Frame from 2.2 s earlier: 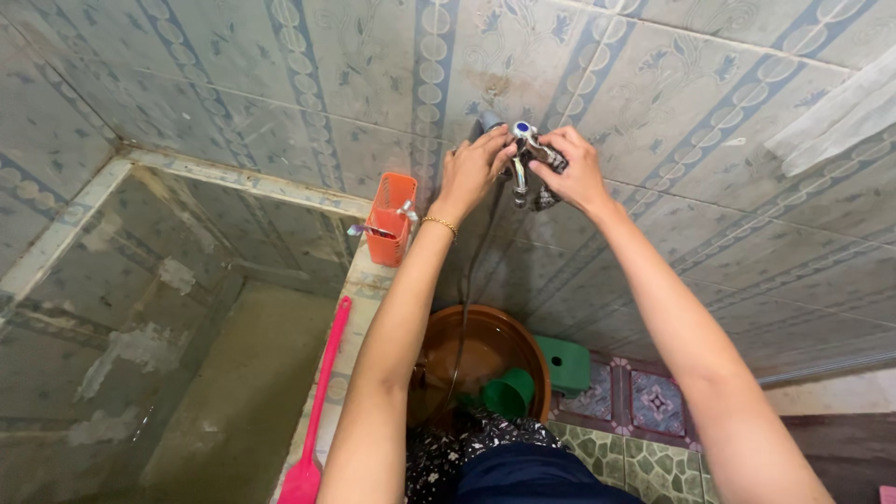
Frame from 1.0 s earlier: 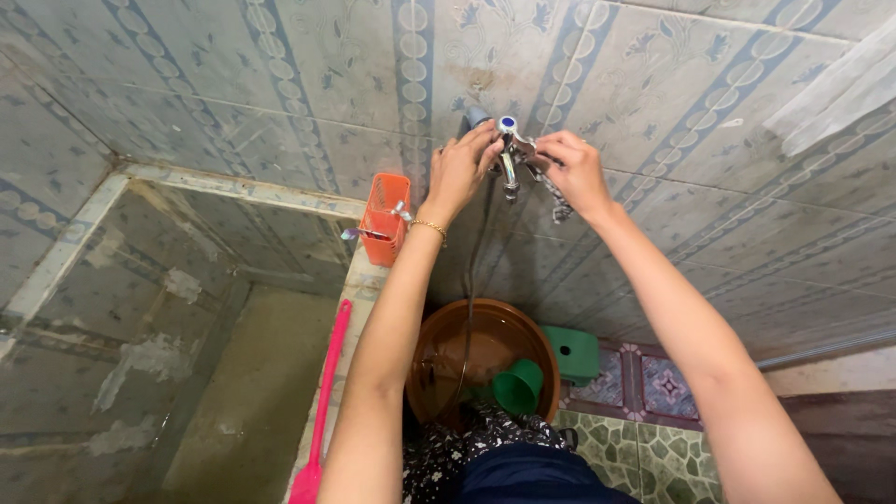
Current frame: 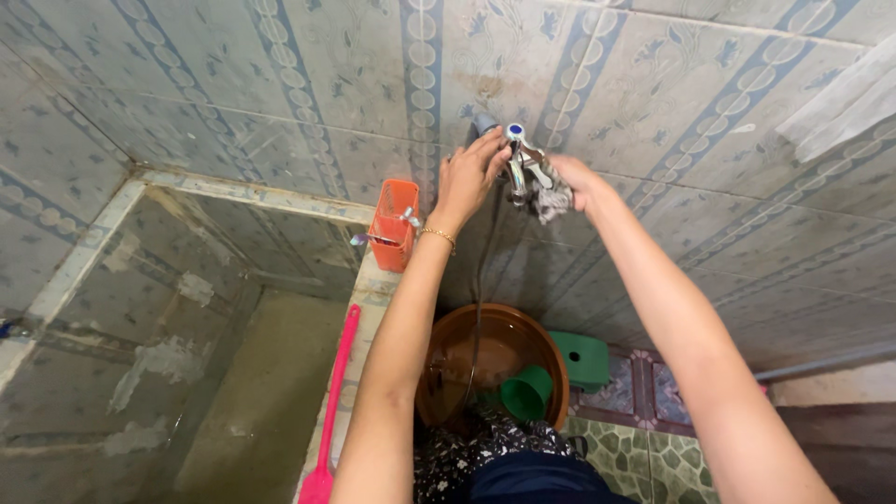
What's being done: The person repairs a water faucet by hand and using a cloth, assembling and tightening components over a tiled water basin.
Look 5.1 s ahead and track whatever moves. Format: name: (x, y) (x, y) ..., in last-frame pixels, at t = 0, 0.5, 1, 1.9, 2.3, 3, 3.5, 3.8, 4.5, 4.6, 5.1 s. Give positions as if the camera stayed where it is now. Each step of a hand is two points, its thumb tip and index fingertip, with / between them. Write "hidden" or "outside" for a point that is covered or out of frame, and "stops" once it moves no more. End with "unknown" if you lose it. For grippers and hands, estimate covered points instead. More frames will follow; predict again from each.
black-and-white checkered cloth: (549, 196) (566, 231) (572, 225) (577, 230) (569, 177) (575, 189) (581, 234) (583, 178) (572, 171) (576, 166) (568, 156)
right hand: (536, 162)/(526, 167) (562, 193)/(547, 195) (542, 176)/(548, 167) (539, 177)/(541, 168) (537, 180)/(538, 172) (559, 155)/(556, 149) (550, 188)/(550, 179) (558, 187)/(548, 175) (561, 177)/(544, 167) (567, 178)/(547, 166) (560, 173)/(541, 161)

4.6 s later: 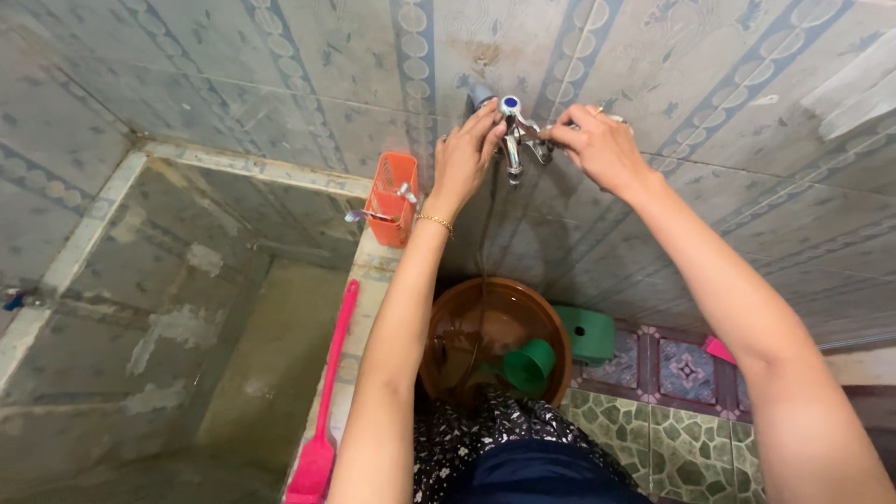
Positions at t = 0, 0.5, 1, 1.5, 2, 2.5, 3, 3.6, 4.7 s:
black-and-white checkered cloth: (577, 136) (568, 125) (553, 124) (564, 115) (558, 108) (561, 112) (559, 115) (572, 109) (571, 110)
left hand: (501, 130)/(499, 116) (494, 128)/(490, 111) (487, 158)/(475, 146) (527, 182)/(526, 172) (522, 173)/(521, 174) stops
right hand: (566, 149)/(545, 136) (559, 144)/(538, 131) (543, 139)/(528, 138) (539, 143)/(529, 131) (524, 152)/(519, 148) (526, 153)/(526, 147) (533, 148)/(527, 145) (547, 140)/(532, 142) (547, 140)/(532, 141)

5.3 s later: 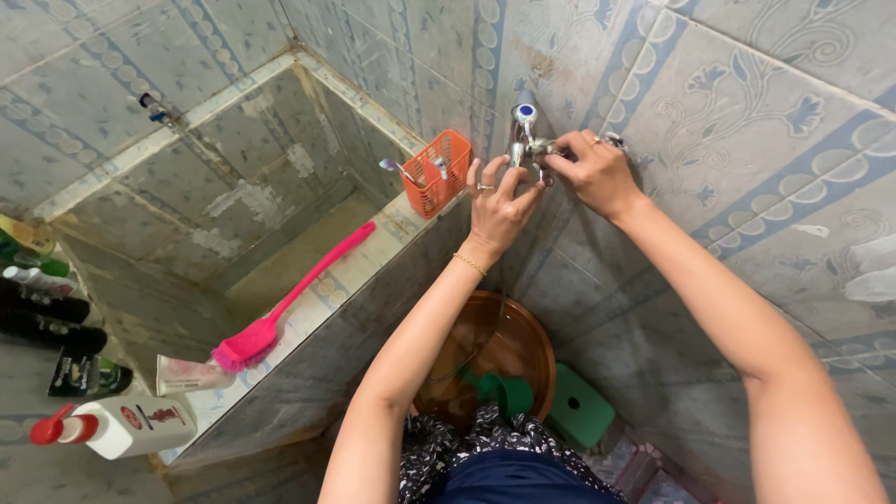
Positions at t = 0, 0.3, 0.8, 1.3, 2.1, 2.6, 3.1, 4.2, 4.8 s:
black-and-white checkered cloth: (599, 147) (608, 146) (586, 148) (594, 154) (564, 182) (558, 172) (555, 167) (559, 180) (551, 218)
left hand: (539, 189)/(538, 186) (522, 181)/(518, 160) (515, 178)/(513, 157) stops
right hand: (558, 167)/(549, 160) (570, 164)/(552, 160) (536, 161)/(542, 158) (563, 172)/(551, 163) (537, 126)/(541, 118) (538, 137)/(553, 120) (538, 137)/(553, 122) (552, 129)/(541, 131) (559, 174)/(545, 175)

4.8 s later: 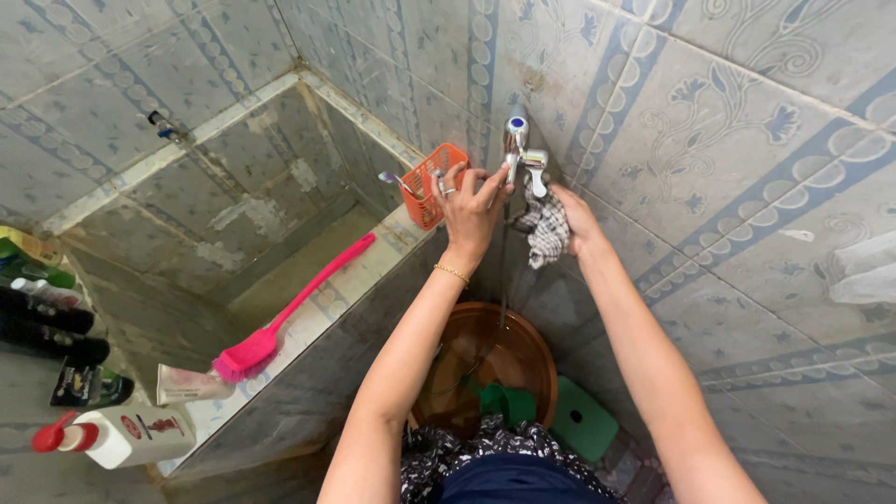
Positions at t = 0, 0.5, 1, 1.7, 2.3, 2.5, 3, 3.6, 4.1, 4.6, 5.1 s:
black-and-white checkered cloth: (546, 228) (549, 212) (549, 234) (568, 172) (574, 227) (583, 225) (550, 183) (564, 184) (549, 182) (552, 183) (567, 209)
right hand: (552, 186)/(539, 187) (556, 161)/(559, 154) (551, 186)/(547, 179) (542, 181)/(534, 170) (545, 180)/(541, 171) (557, 178)/(554, 170) (535, 175)/(534, 165) (546, 177)/(541, 169) stops

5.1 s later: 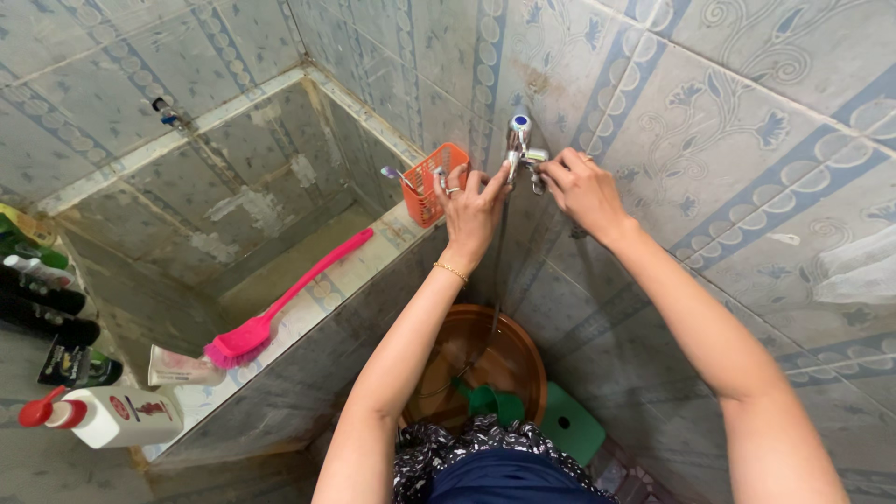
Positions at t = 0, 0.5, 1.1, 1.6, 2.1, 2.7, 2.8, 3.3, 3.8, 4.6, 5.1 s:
black-and-white checkered cloth: (567, 210) (557, 196) (549, 200) (555, 211) (552, 234) (574, 187) (566, 178) (555, 195) (559, 239) (528, 231) (518, 220)
left hand: (507, 189)/(508, 163) (509, 188)/(508, 162) (510, 188)/(509, 162) (509, 188)/(510, 161) (511, 189)/(511, 161) (513, 190)/(512, 163) (512, 191)/(511, 164) (511, 190)/(512, 163) (518, 197)/(516, 165) (493, 189)/(489, 165) (503, 201)/(513, 193)
right hand: (545, 179)/(542, 171) (539, 155)/(536, 145) (542, 143)/(537, 140) (549, 161)/(537, 172) (546, 181)/(536, 192) (560, 155)/(569, 141) (548, 146)/(556, 134) (562, 196)/(545, 172) (554, 202)/(541, 183) (533, 197)/(538, 184) (526, 200)/(528, 184)

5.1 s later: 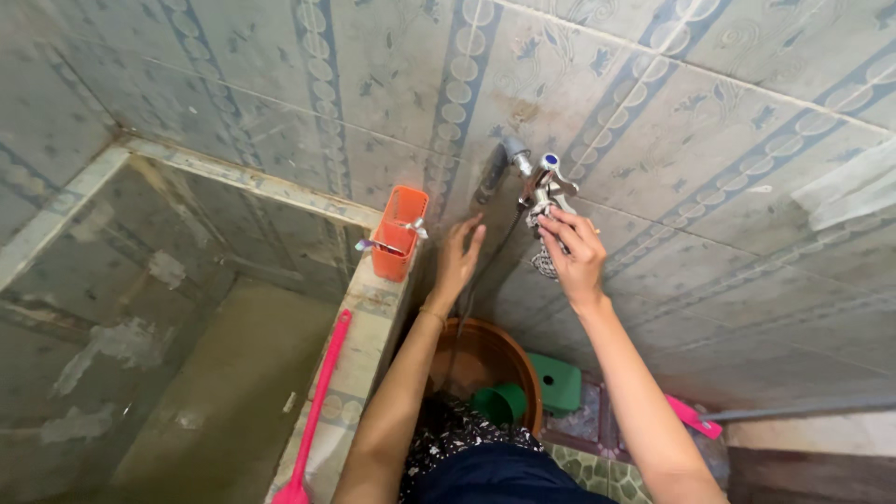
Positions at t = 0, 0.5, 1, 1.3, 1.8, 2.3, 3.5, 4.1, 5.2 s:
black-and-white checkered cloth: (545, 252) (540, 282) (507, 249) (512, 252) (506, 265) (518, 224) (500, 276) (532, 240) (521, 240)
flexible metal hose: (477, 277) (497, 277) (493, 302) (493, 302) (495, 298) (497, 301) (494, 302) (497, 304) (499, 312)
left hand: (482, 229)/(480, 215) (479, 254)/(507, 269) (454, 280)/(495, 297) (456, 282)/(500, 298) (459, 283)/(501, 300) (460, 283)/(504, 301) (458, 282)/(500, 297) (460, 286)/(503, 301) (468, 298)/(505, 312)
right hand: (540, 230)/(543, 215) (540, 290)/(536, 274) (512, 273)/(498, 255) (522, 271)/(502, 260) (517, 285)/(495, 269) (526, 242)/(507, 227) (505, 296)/(489, 282) (544, 213)/(541, 211) (515, 222)/(518, 221)

